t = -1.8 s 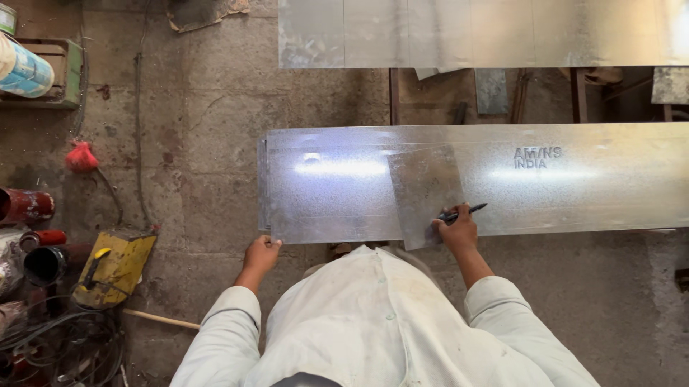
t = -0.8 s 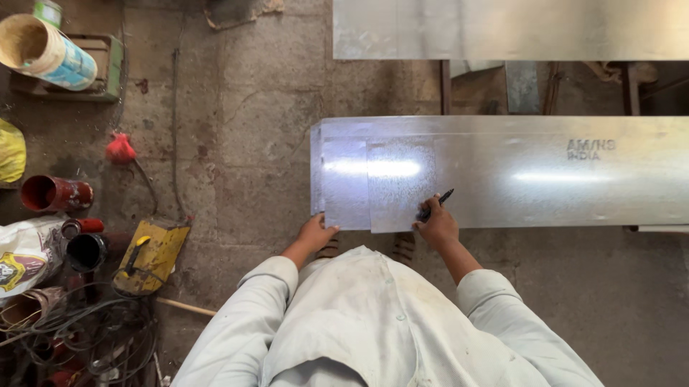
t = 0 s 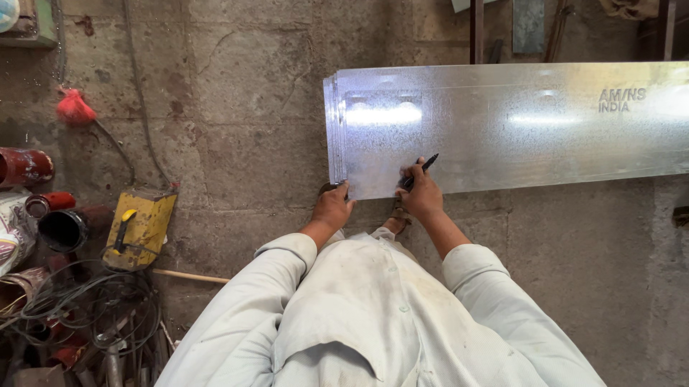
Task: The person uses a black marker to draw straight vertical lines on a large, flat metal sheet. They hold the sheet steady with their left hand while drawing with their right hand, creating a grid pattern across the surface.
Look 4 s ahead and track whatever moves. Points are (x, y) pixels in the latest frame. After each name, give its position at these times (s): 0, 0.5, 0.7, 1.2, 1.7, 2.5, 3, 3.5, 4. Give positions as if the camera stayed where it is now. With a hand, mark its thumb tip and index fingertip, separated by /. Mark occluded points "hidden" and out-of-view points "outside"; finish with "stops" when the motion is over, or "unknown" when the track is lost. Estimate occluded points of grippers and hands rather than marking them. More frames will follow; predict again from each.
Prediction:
right hand: (398, 191)/(409, 174) (396, 192)/(408, 174) (396, 194)/(407, 172) (409, 196)/(409, 176) stops

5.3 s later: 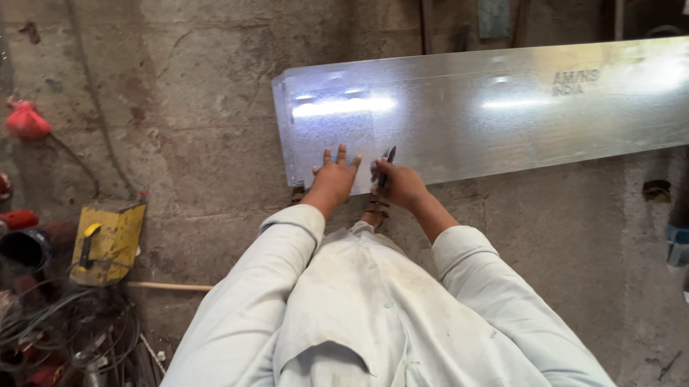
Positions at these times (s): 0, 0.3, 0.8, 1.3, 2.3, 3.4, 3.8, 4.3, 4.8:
black marker: (386, 166) (434, 158) (414, 132) (391, 93) (386, 116) (420, 181) (428, 174) (427, 159) (415, 164)
small rectangular metal template plate: (336, 145) (335, 143) (337, 141) (339, 139) (335, 142) (331, 147) (335, 150) (360, 157) (357, 130)
left hand: (341, 191)/(359, 156) (341, 192)/(360, 154) (340, 187)/(360, 154) (347, 178)/(362, 154) (347, 183)/(361, 155) (348, 202)/(359, 160) (343, 194)/(356, 162) (371, 198)/(386, 179) (369, 170)/(382, 151)
right hand: (376, 188)/(378, 166) (446, 151)/(429, 149) (424, 131)/(415, 126) (387, 91)/(385, 88) (379, 117)/(382, 113) (439, 175)/(418, 171) (455, 167)/(430, 167) (425, 153)/(414, 154) (401, 174)/(407, 163)

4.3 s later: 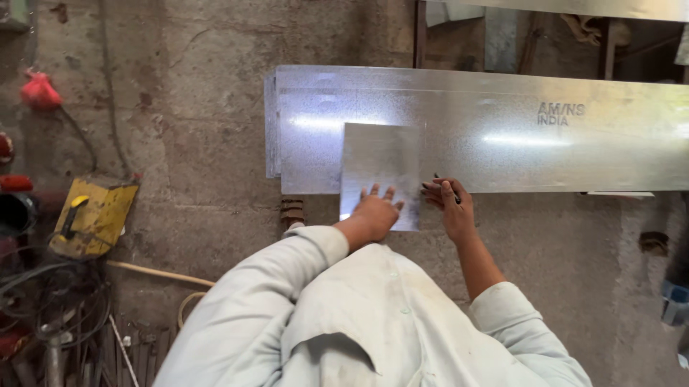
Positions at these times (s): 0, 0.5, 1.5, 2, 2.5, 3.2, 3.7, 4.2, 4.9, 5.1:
black marker: (447, 188) (433, 191) (427, 180) (428, 180) (428, 181) stops
small rectangular metal template plate: (380, 176) (381, 150) (389, 138) (386, 141) (386, 141) (388, 144) (388, 143) (388, 149) stops
left hand: (386, 217)/(402, 201) (387, 190)/(401, 174) (352, 198)/(348, 159) (349, 201)/(347, 162) (347, 201)/(347, 163) (347, 202)/(347, 163) stops
right hand: (447, 182)/(435, 181) (418, 199)/(425, 188) (409, 199)/(418, 178) (409, 200)/(423, 182) (409, 203)/(423, 186) stops

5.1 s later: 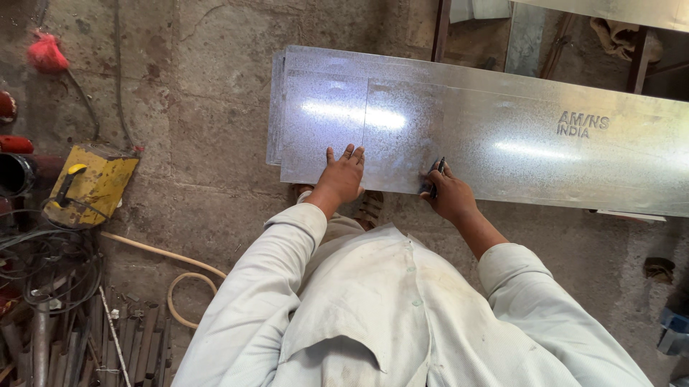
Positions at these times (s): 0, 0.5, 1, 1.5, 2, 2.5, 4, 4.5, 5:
black marker: (437, 175) (435, 174) (433, 172) (432, 170) (419, 165) (417, 163) (461, 90) (461, 86) (454, 107)
small rectangular metal template plate: (403, 137) (401, 136) (397, 133) (394, 131) stops
left hand: (360, 190)/(361, 153) (361, 190)/(371, 149) (360, 171)/(367, 155) (367, 174)/(363, 167) (365, 173)/(364, 167) (376, 182)/(373, 153) (381, 162)/(409, 132) stops
right hand: (422, 195)/(431, 178) (422, 193)/(429, 175) (418, 189)/(429, 173) (417, 189)/(424, 168) (412, 186)/(415, 170) (411, 186)/(414, 168) (459, 83)/(453, 84) (458, 78)/(452, 80) (450, 100)/(445, 105)

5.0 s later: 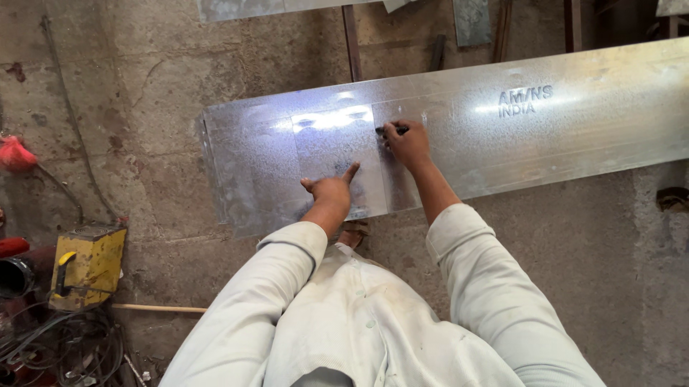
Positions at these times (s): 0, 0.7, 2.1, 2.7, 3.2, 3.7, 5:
black marker: (392, 129) (393, 222) (437, 213) (414, 184) (406, 175) (402, 171) (397, 167)
small rectangular metal template plate: (338, 164) (327, 163) (325, 172) (345, 165) (366, 151) (358, 147) (355, 144)
left hand: (335, 196)/(356, 159) (321, 203)/(342, 158) (316, 227)/(316, 211) (331, 221)/(340, 206) (345, 207)/(346, 180) (330, 211)/(325, 163) (329, 207)/(323, 163)
right hand: (385, 124)/(384, 128) (383, 223)/(388, 220) (458, 202)/(442, 211) (402, 193)/(405, 181) (396, 202)/(403, 171) (393, 200)/(400, 171) (391, 196)/(395, 167)

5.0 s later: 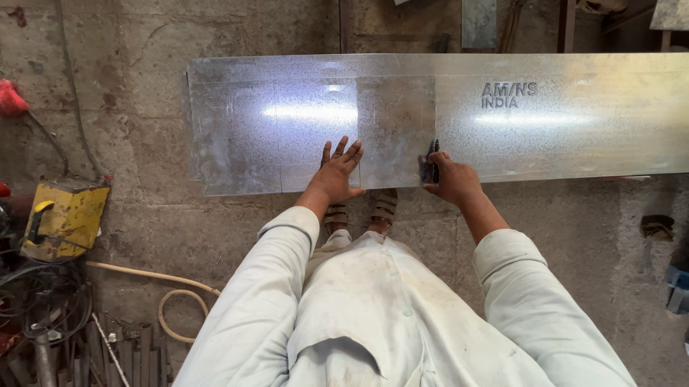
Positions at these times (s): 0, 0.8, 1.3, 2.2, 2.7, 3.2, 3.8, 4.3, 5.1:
black marker: (436, 160) (435, 161) (436, 161) (436, 162) (431, 160) (440, 152) (443, 95) (430, 76) (426, 117)
small rectangular metal template plate: (396, 132) (396, 132) (396, 133) (396, 133) (393, 133) (392, 127) (383, 121) (377, 120) (374, 118)
left hand: (361, 193)/(361, 148) (362, 193)/(361, 148) (362, 194)/(361, 149) (363, 193)/(362, 149) (372, 192)/(385, 149) (379, 184)/(393, 146) (365, 173)/(380, 140) (359, 170)/(374, 137) (357, 171)/(371, 135)
right hand: (427, 188)/(434, 160) (426, 188)/(434, 160) (426, 190)/(434, 161) (427, 189)/(434, 160) (425, 186)/(428, 158) (426, 171)/(439, 148) (440, 91)/(435, 89) (427, 69)/(420, 70) (421, 113)/(419, 118)

